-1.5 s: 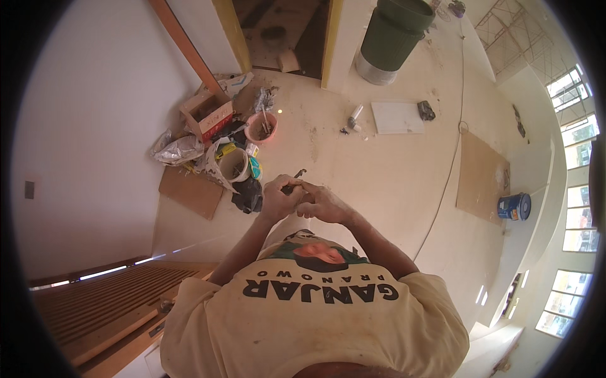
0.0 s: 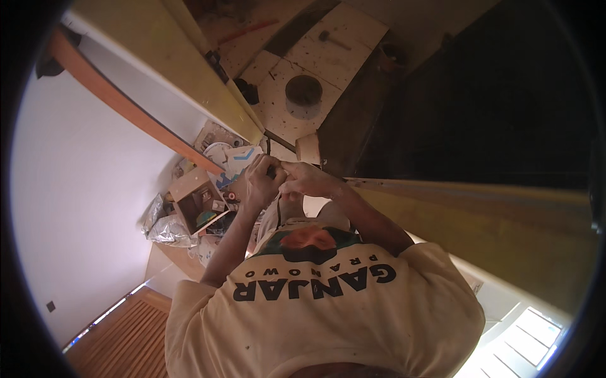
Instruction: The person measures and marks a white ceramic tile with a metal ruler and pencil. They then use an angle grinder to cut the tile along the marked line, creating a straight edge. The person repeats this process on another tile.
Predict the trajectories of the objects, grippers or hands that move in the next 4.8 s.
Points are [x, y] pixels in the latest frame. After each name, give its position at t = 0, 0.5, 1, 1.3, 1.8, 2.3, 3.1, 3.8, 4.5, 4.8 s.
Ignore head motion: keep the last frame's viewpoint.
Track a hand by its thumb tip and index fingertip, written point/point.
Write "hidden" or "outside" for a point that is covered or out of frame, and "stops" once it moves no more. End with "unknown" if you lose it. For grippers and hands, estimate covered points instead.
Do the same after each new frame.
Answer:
tape measure: [272, 172] hidden hidden hidden hidden hidden [319, 297] [330, 337] outside outside
black pencil: [273, 77] [273, 77] [273, 77] [271, 77] [269, 103] [303, 119] [272, 212] [245, 323] outside outside
left hand: [280, 168]/[275, 166] [273, 136]/[270, 141] [284, 172]/[268, 175] [270, 159]/[255, 162] [267, 167]/[249, 168] [277, 182]/[274, 191] [320, 288]/[317, 285] [320, 336]/[320, 328] outside outside
right hand: [280, 187]/[275, 179] [305, 104]/[306, 111] [282, 87]/[285, 86] [273, 81]/[276, 80] [273, 110]/[275, 109] [304, 132]/[304, 132] [283, 213]/[286, 213] [251, 319]/[252, 314] outside outside

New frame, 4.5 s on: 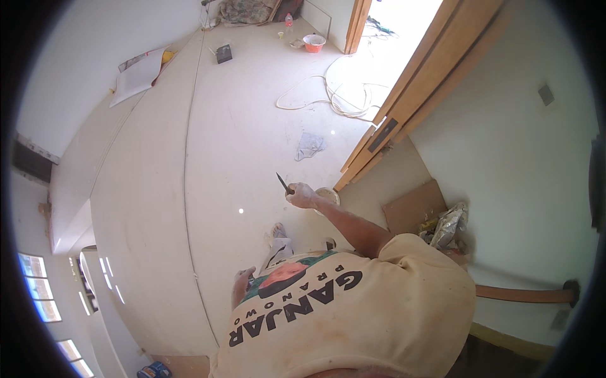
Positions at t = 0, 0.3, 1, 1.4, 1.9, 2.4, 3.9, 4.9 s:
tape measure: [258, 264] [226, 200] [286, 70] [325, 35] [366, 23] [385, 12] outside [369, 12]
black pencil: [283, 184] [277, 142] [296, 48] [332, 23] [373, 15] [391, 5] outside [367, 8]
left hand: [255, 268]/[252, 271] [233, 185]/[232, 189] [289, 63]/[293, 67] [327, 32]/[331, 38] [369, 19]/[370, 26] [386, 8]/[389, 13] outside [351, 14]/[351, 16]
right hand: [289, 198]/[289, 198] [279, 160]/[278, 162] [299, 64]/[296, 65] [330, 34]/[328, 36] [371, 24]/[369, 26] [389, 12]/[388, 14] outside [369, 11]/[370, 13]

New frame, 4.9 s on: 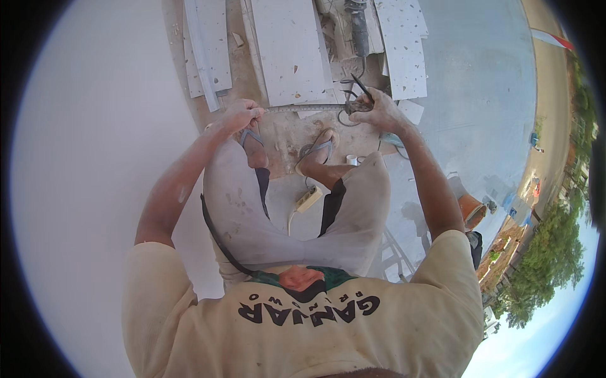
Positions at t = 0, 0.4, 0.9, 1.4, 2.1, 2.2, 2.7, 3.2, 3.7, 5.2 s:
tape measure: [360, 106] [341, 86] [342, 91] stops
black pencil: [363, 88] [343, 74] [344, 78] [342, 77] [343, 76] [343, 76] [348, 75] [354, 95] [336, 107] [336, 105]
left hand: [263, 112]/[260, 117] [266, 98]/[261, 103] [267, 100]/[263, 105] [286, 92]/[280, 88] [325, 84]/[342, 81] [325, 85]/[342, 82] [327, 89]/[348, 79] [328, 89]/[346, 83] stops
right hand: [352, 121]/[364, 104] [337, 96]/[346, 84] [337, 101]/[348, 90] [336, 101]/[349, 91] [335, 101]/[349, 90] [336, 101]/[349, 90] [334, 97]/[350, 85] [360, 108]/[358, 101] [339, 116]/[338, 108] [337, 111]/[336, 105]

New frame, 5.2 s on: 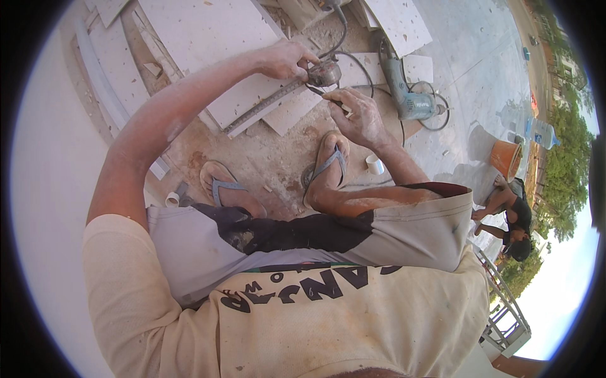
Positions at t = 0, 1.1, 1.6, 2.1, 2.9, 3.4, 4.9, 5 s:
tape measure: [325, 74] [321, 86] [322, 3] outside outside outside outside [272, 12]
black pencil: [327, 97] hidden hidden outside hidden hidden hidden hidden
left hand: [301, 77]/[320, 64] [311, 88]/[320, 76] outside outside outside outside outside outside
right hand: [332, 106]/[327, 97] [321, 98]/[324, 81] outside outside outside outside outside [237, 2]/[261, 2]

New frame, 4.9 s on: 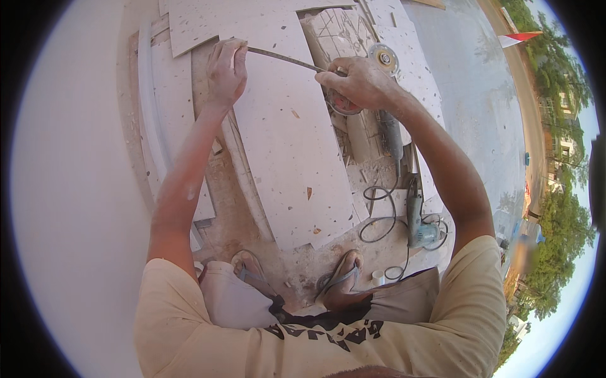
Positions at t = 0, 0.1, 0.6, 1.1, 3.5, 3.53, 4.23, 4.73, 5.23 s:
tape measure: [345, 98] [355, 160] [323, 269] [317, 271] hidden hidden [317, 272] stops
angle grinder: [389, 118] [389, 118] [389, 118] [389, 118] [454, 281] [453, 281] [431, 276] [423, 288] [421, 284]
left hand: [242, 47]/[243, 42] [267, 84]/[268, 78] [298, 266]/[299, 261] [306, 264]/[304, 258] [394, 270]/[383, 244] [393, 270]/[383, 244] [350, 266]/[355, 246] [298, 210]/[297, 165] unknown
right hand: [320, 77]/[335, 81] [331, 138]/[343, 135] [308, 271]/[315, 254] [359, 208]/[362, 200] [398, 231]/[406, 212] [398, 231]/[406, 213] [386, 240]/[401, 219] [380, 252]/[395, 225] [379, 251]/[395, 225]

